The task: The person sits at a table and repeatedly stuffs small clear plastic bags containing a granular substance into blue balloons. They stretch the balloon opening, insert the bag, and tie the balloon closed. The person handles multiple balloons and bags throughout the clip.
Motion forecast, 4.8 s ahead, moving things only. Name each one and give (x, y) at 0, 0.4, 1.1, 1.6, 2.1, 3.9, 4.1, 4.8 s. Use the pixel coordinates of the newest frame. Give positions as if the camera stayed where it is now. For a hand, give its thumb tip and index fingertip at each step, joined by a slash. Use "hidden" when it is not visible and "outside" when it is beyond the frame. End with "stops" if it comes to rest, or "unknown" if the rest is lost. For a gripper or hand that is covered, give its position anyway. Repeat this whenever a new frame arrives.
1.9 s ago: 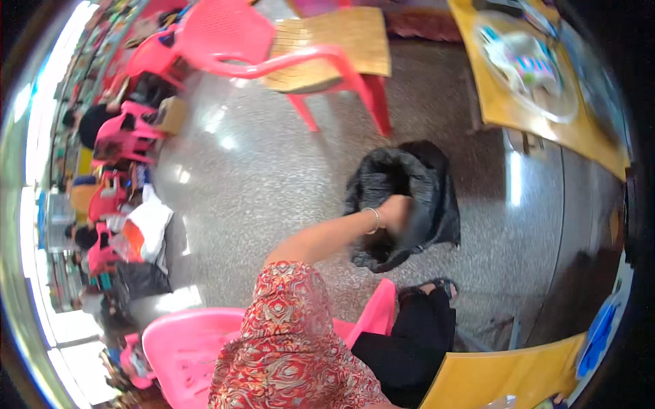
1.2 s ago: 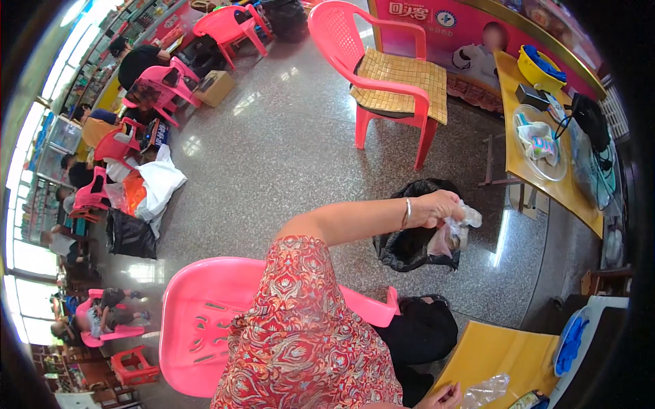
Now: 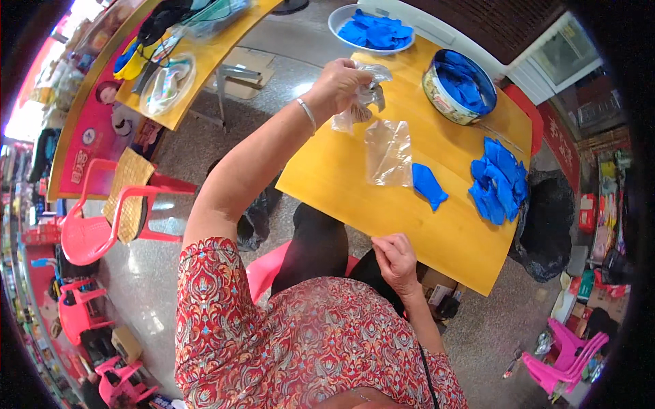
bunch of small clear bags of granules: (363, 94) (383, 98) stops
small clear bag of granules: hidden hidden (342, 116) (373, 178) (337, 204) (329, 221) (339, 229) (377, 243)
left hand: (373, 75)/(368, 70) (374, 89)/(368, 76) (327, 106)/(333, 89) (343, 185)/(344, 165) (329, 210)/(328, 208) (321, 206)/(326, 203) (341, 229)/(343, 220) (379, 247)/(373, 223)
right hand: (379, 248)/(377, 240) (378, 247)/(378, 239) (386, 172)/(377, 166) (379, 186)/(384, 165) (344, 184)/(342, 173) (324, 221)/(322, 202) (340, 233)/(335, 214) (372, 240)/(371, 224)

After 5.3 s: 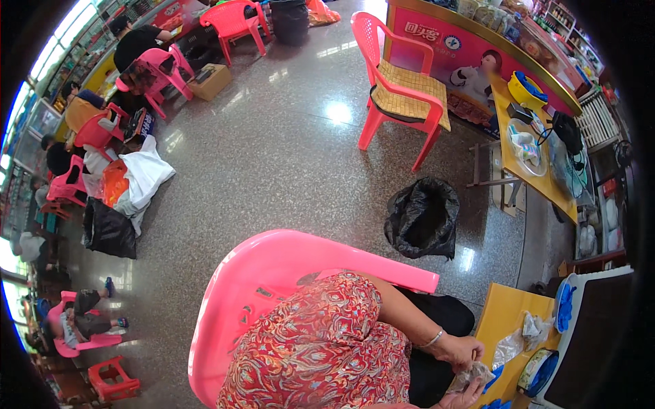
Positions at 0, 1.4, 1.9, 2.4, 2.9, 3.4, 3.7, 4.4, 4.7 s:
small clear bag of granules: (474, 375) (475, 379) (463, 384) (467, 400) (465, 407) stops
blue fish-shaped balloon pouch: (493, 378) (493, 378) (493, 378) (488, 382) (485, 382) (484, 374) (477, 371) (483, 378) (485, 370)
left hand: (467, 372)/(476, 363) (482, 368)/(480, 366) (469, 376)/(471, 372) (486, 375)/(491, 379) (487, 378)/(484, 377) (483, 377)/(480, 376) (479, 374)/(478, 370) (481, 368)/(484, 368) (478, 362)/(486, 359)
right hand: (476, 379)/(480, 371) (479, 387)/(479, 379) (467, 391)/(472, 386) (465, 403)/(474, 407) (481, 387)/(482, 388) (480, 382)/(482, 380) (477, 380)/(478, 378) (479, 385)/(480, 384) (484, 384)/(489, 385)

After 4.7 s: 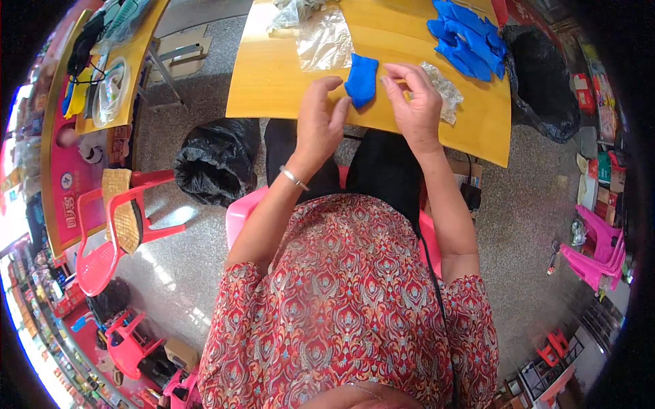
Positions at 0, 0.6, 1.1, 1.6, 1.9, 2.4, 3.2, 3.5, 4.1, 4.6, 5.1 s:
small clear bag of granules: (441, 92) (441, 92) (441, 92) (441, 92) (441, 92) (441, 92) (441, 92) (423, 90) (416, 95) (390, 111) (396, 113)
blue fish-shaped balloon pouch: (361, 81) (366, 87) (359, 95) (363, 99) (349, 87) (350, 92) (354, 92) (355, 83) (373, 70) (381, 69) (386, 72)
left hand: (346, 99)/(341, 85) (357, 104)/(353, 90) (349, 91)/(352, 97) (358, 99)/(360, 101) (347, 99)/(346, 100) (348, 101)/(343, 102) (345, 102)/(339, 100) (343, 97)/(339, 94) (365, 79)/(357, 78) (369, 84)/(366, 80) (374, 90)/(375, 85)
right hand: (385, 80)/(388, 67) (373, 76)/(365, 68) (367, 80)/(363, 74) (366, 90)/(359, 85) (360, 103)/(361, 94) (358, 101)/(357, 99) (360, 101)/(365, 96) (410, 79)/(419, 71) (416, 82)/(421, 77) (383, 91)/(383, 85) (388, 90)/(388, 80)

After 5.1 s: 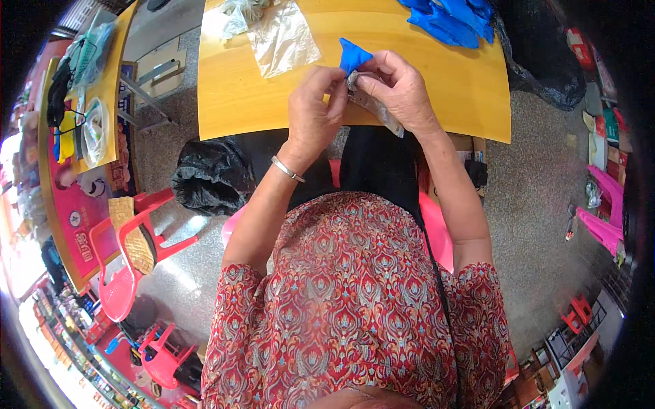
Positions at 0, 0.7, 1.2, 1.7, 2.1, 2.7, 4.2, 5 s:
small clear bag of granules: (372, 102) (373, 107) (376, 93) (378, 83) (379, 88) (380, 89) (367, 127) (376, 126)
blue fish-shaped balloon pouch: (352, 59) (353, 60) (344, 58) (343, 60) (350, 67) (355, 72) (332, 103) (331, 107)
left hand: (343, 83)/(343, 77) (350, 83)/(346, 77) (347, 78)/(342, 74) (346, 78)/(342, 74) (352, 83)/(352, 81) (354, 97)/(350, 92) (331, 118)/(347, 107) (318, 114)/(347, 100)
right hand: (359, 79)/(358, 66) (357, 69)/(365, 56) (366, 95)/(378, 59) (364, 77)/(367, 67) (366, 82)/(364, 71) (361, 83)/(363, 69) (350, 139)/(347, 114) (352, 142)/(350, 117)

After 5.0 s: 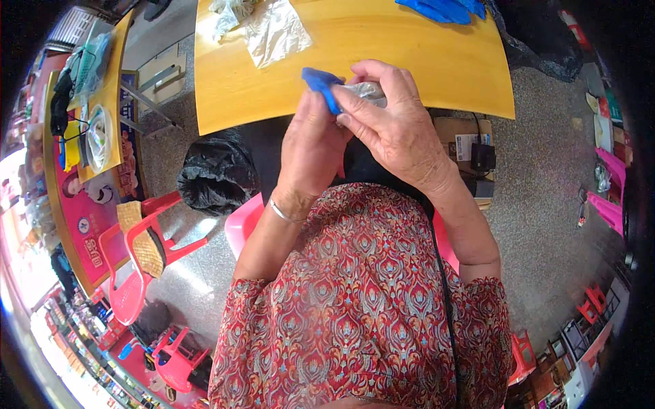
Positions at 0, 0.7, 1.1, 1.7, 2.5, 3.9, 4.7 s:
small clear bag of granules: (366, 94) (369, 126) (379, 110) (378, 108) (370, 117) (367, 123) (360, 119)
blue fish-shaped balloon pouch: (323, 87) (344, 100) (354, 107) (357, 107) (334, 114) (341, 109) (337, 108)
left hand: (311, 94)/(341, 80) (348, 115)/(368, 117) (368, 130)/(377, 128) (360, 121)/(374, 126) (330, 124)/(332, 104) (333, 127)/(328, 110) (330, 119)/(329, 110)
right hand: (348, 120)/(344, 94) (362, 113)/(357, 88) (364, 114)/(360, 97) (361, 101)/(359, 78) (366, 113)/(355, 96) (361, 122)/(356, 107) (361, 117)/(354, 104)

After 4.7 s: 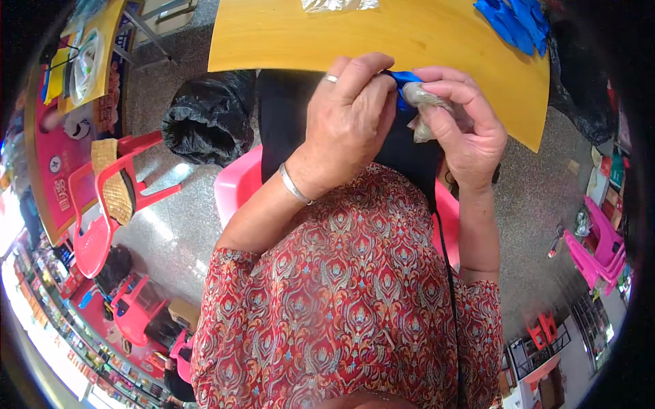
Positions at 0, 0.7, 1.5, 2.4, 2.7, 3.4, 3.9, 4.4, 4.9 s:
small clear bag of granules: (426, 107) (421, 116) (425, 128) (419, 139) (413, 132) (419, 134) (406, 158) (409, 131) (402, 154)
blue fish-shaped balloon pouch: (402, 86) (399, 106) (388, 92) (383, 119) (380, 116) (379, 122) (381, 134) (389, 117) (387, 120)
left hand: (385, 94)/(393, 85) (381, 113)/(388, 110) (389, 112)/(392, 102) (382, 130)/(394, 124) (380, 130)/(394, 123) (386, 142)/(395, 133) (385, 152)/(395, 140) (393, 143)/(399, 129) (378, 125)/(387, 120)
right hand: (427, 106)/(427, 90) (419, 129)/(412, 112) (405, 123)/(417, 95) (404, 141)/(409, 120) (406, 148)/(406, 122) (405, 148)/(411, 116) (403, 165)/(392, 126) (403, 136)/(402, 113) (403, 136)/(401, 123)

